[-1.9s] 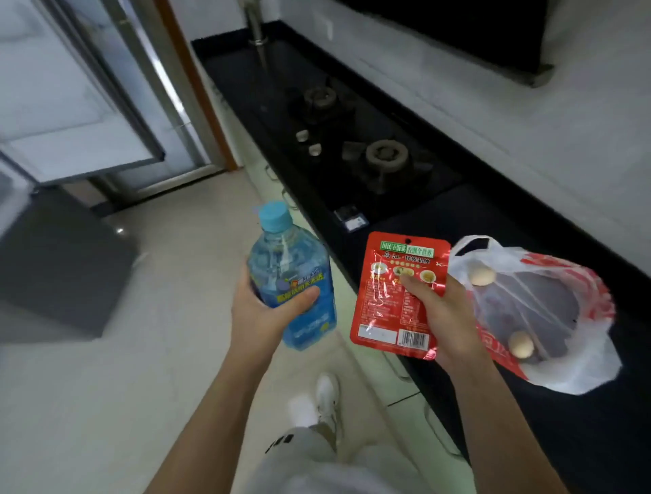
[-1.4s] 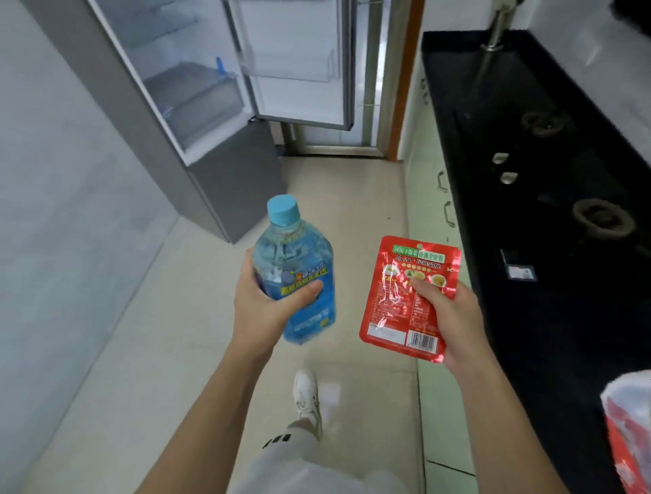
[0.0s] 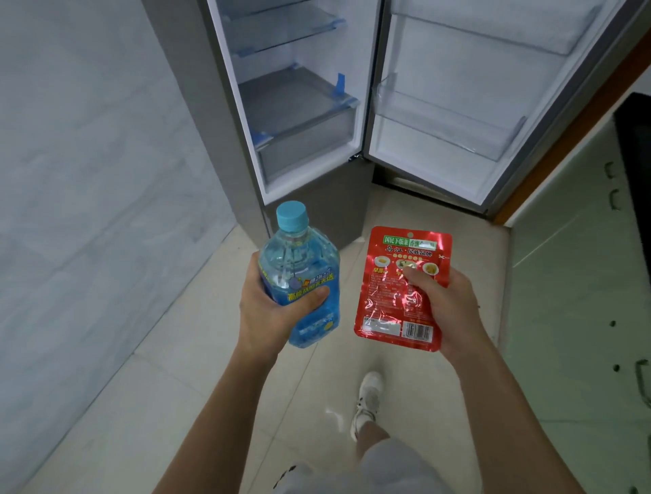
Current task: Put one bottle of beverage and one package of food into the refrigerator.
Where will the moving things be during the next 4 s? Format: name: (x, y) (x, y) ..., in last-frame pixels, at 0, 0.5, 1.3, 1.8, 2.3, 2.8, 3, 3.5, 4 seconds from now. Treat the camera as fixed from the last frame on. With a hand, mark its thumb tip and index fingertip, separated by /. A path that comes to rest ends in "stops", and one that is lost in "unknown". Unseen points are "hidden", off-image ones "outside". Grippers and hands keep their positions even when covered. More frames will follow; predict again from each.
blue beverage bottle: (301, 277) (324, 183) (293, 109) (280, 86) (257, 19) outside outside outside outside
red food packet: (403, 289) (414, 158) (349, 69) (331, 49) outside outside stops
left hand: (324, 292)/(292, 257) (364, 149)/(329, 140) (312, 63)/(290, 58) (296, 37)/(274, 32) outside outside outside outside outside
right hand: (403, 267)/(409, 260) (412, 141)/(415, 139) (347, 54)/(349, 56) (328, 35)/(331, 36) outside outside outside stops

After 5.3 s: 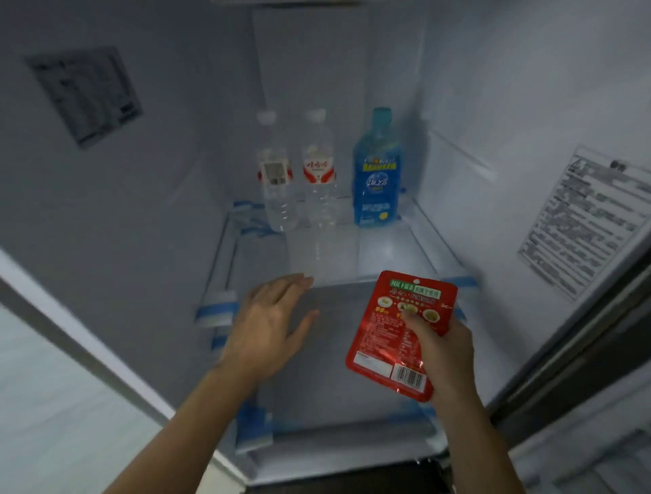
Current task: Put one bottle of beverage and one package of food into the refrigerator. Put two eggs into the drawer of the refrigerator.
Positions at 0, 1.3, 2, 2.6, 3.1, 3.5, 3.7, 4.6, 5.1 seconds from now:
red food packet: (402, 334) (343, 383) (335, 373) (337, 346) stops
left hand: (313, 311)/(307, 281) (269, 396)/(280, 350) (264, 401)/(279, 353) (267, 408)/(279, 353) (294, 441)/(292, 376) (296, 472)/(292, 397) (312, 473)/(311, 396) outside/(475, 464) outside
right hand: (400, 313)/(408, 312) (342, 375)/(354, 374) (330, 405)/(346, 369) (332, 375)/(345, 346) (326, 411)/(337, 373) (333, 446)/(349, 393) (343, 453)/(362, 400) outside unknown

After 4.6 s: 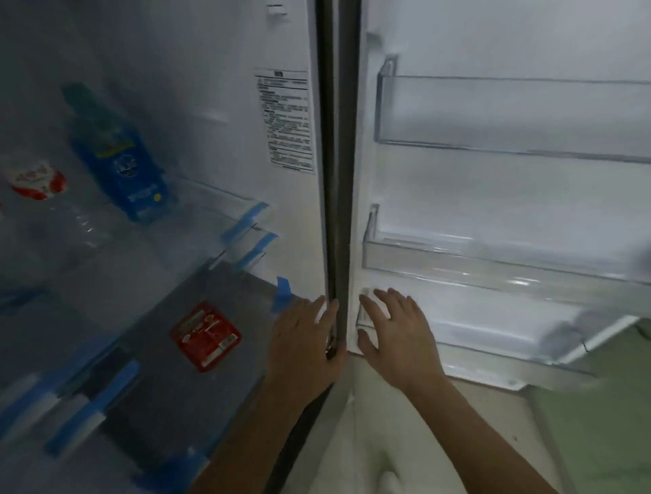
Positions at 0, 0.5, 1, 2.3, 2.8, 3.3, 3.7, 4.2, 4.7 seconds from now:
left hand: (347, 338)/(333, 304) (524, 485)/(529, 420) unknown
right hand: (363, 332)/(368, 302) outside/(592, 465) unknown

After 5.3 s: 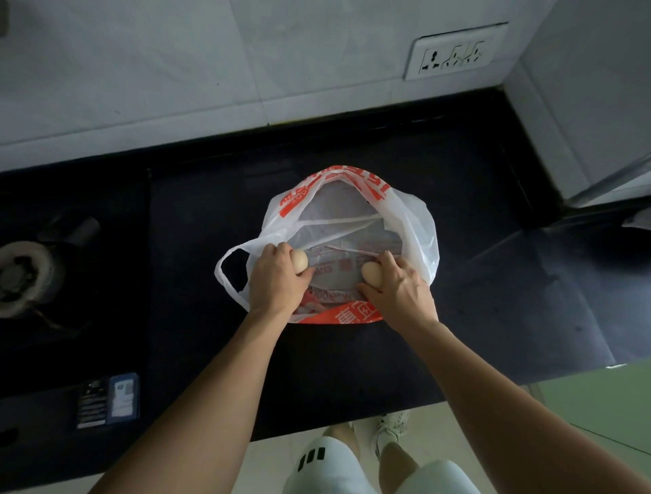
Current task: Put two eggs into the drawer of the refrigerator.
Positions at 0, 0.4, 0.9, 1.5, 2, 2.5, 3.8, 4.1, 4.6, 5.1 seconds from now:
light brown egg: (297, 261) (296, 247) (367, 249) (358, 262) (242, 364) outside hidden hidden hidden hidden
light brown egg: (372, 273) (390, 258) (502, 237) (483, 238) (352, 269) outside hidden hidden hidden hidden
left hand: (313, 266)/(290, 258) (313, 242)/(312, 245) (419, 250)/(399, 241) (407, 260)/(396, 257) (291, 353)/(279, 359) outside unknown
right hand: (359, 284)/(378, 270) (378, 264)/(389, 255) (477, 242)/(494, 246) (464, 244)/(471, 251) (324, 300)/(343, 313) outside unknown

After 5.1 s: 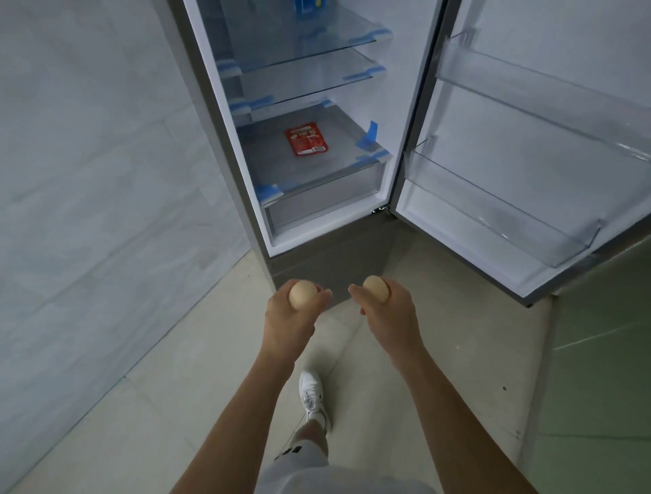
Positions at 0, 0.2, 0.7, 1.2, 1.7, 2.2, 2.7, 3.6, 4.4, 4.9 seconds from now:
light brown egg: (303, 295) (300, 235) (295, 175) (298, 149) (296, 155) (300, 164) (302, 169) stops
light brown egg: (375, 289) (365, 233) (347, 165) (346, 125) (335, 130) (322, 156) (322, 162) stops
left hand: (326, 292)/(319, 295) (320, 232)/(314, 234) (311, 170)/(305, 171) (312, 145)/(307, 146) (307, 152)/(297, 152) (311, 162)/(297, 164) (311, 168)/(297, 168) (313, 169)/(295, 169) (297, 182)/(291, 175) (296, 181)/(291, 172)
right hand: (351, 286)/(362, 297) (343, 230)/(353, 242) (327, 163)/(335, 176) (330, 127)/(337, 129) (327, 132)/(330, 132) (313, 162)/(320, 155) (315, 169)/(321, 159) (317, 173)/(324, 161) (356, 188)/(348, 200) (350, 195)/(334, 208)

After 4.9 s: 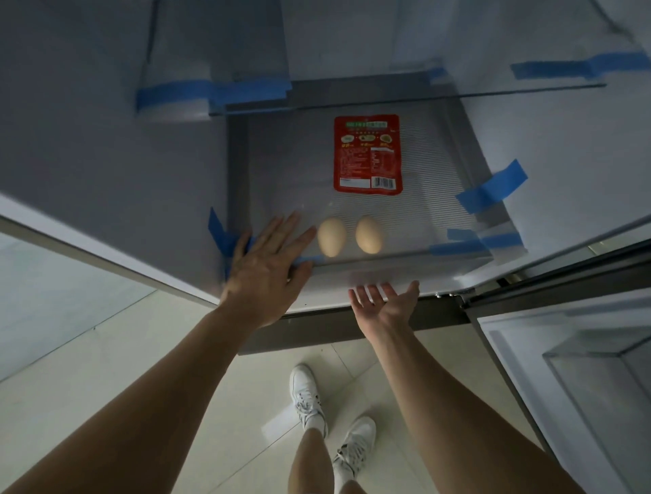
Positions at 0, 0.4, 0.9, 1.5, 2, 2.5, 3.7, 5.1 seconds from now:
light brown egg: (332, 236) (332, 236) (332, 236) (332, 236) (332, 236) (334, 233) (337, 344) (334, 335)
light brown egg: (369, 235) (369, 235) (369, 235) (369, 235) (369, 235) (369, 231) (430, 329) (391, 320)
clear plastic refrigerator drawer: (366, 270) (375, 291) (388, 340) (376, 342) stops
left hand: (309, 261)/(312, 226) (307, 258)/(310, 223) (308, 259)/(310, 224) (308, 261)/(309, 227) (293, 240)/(288, 225) (350, 238)/(327, 215) (363, 352)/(343, 333) (353, 345)/(326, 321)
right hand: (410, 279)/(376, 279) (418, 313)/(384, 309) (435, 406)/(401, 390) (479, 455)/(435, 439) (449, 309)/(454, 291) (356, 224)/(367, 218) (407, 331)/(425, 331) (377, 331)/(403, 303)

